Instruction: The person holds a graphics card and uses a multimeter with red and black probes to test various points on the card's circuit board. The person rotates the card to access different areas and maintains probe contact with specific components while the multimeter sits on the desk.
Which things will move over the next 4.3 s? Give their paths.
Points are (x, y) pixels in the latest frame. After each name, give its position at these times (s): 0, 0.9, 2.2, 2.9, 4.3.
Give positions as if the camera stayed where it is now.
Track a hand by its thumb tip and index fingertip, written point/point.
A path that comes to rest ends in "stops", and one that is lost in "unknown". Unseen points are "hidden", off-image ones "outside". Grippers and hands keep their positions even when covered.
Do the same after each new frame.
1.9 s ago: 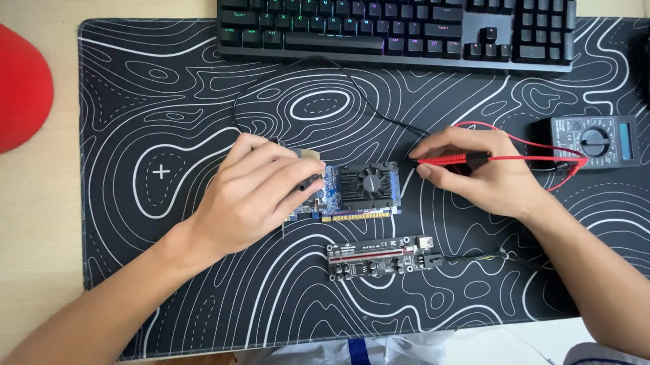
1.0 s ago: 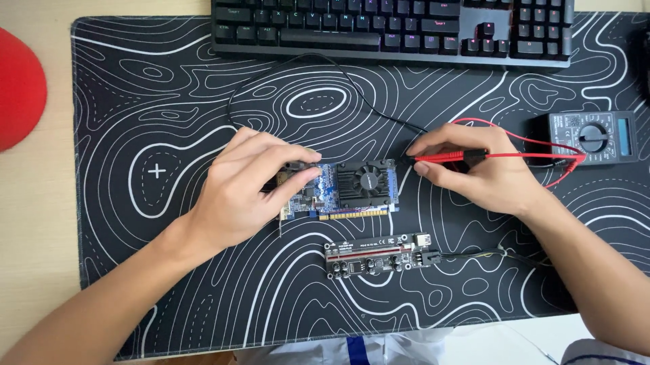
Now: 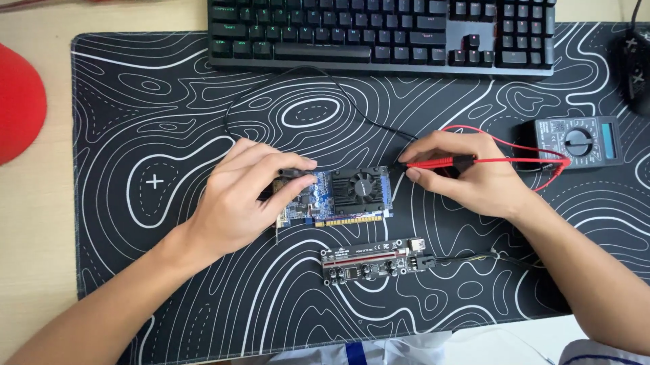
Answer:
black multimeter probe: (292, 173) (296, 190) (292, 180) (293, 183) (298, 189)
left hand: (313, 181)/(307, 165) (316, 197)/(314, 179) (311, 188)/(308, 173) (313, 191)/(309, 177) (316, 195)/(315, 179)

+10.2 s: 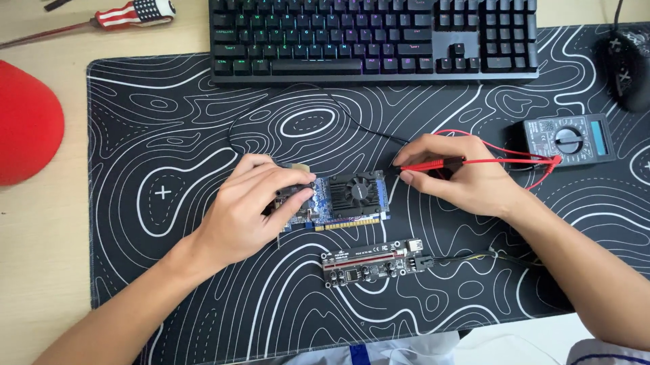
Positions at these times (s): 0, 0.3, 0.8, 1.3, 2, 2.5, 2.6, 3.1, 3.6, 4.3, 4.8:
black multimeter probe: (290, 191) (291, 191) (293, 192) (293, 193) (296, 195) (298, 198) (298, 198) (299, 204) (297, 205) stops
left hand: (311, 195)/(310, 180) (311, 195)/(310, 180) (312, 197)/(311, 182) (313, 198)/(314, 182) (314, 202)/(315, 185) (315, 204)/(316, 187) (316, 205)/(316, 187) (318, 208)/(317, 197) (317, 208)/(317, 197) (312, 203)/(314, 194) (313, 203)/(315, 194)

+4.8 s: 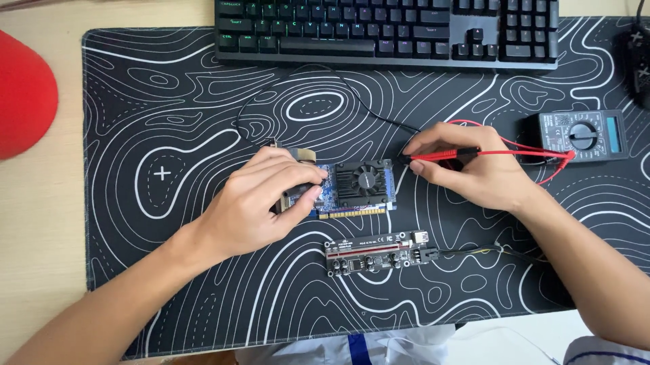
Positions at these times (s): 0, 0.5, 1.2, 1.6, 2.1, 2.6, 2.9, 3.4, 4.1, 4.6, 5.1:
left hand: (319, 190)/(322, 181) (319, 191)/(322, 184) (320, 193)/(322, 184) (321, 193)/(323, 185) (321, 195)/(323, 186) (321, 195)/(324, 188) (323, 198)/(326, 192) (323, 202)/(327, 196) stops

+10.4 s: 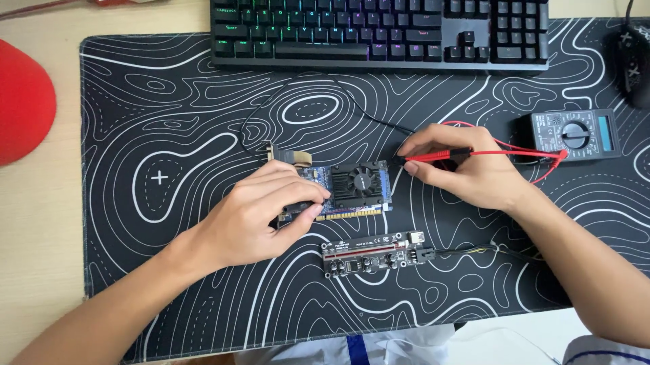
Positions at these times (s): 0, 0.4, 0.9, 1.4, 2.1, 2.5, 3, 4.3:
black multimeter probe: (299, 207) (299, 208) (297, 206) (287, 197) (295, 204) stops
left hand: (321, 209)/(325, 202) (320, 209)/(324, 202) (320, 208)/(323, 203) (309, 200)/(312, 197) (317, 208)/(317, 205) (317, 208)/(317, 204) (317, 208)/(315, 206) (317, 207)/(313, 208)

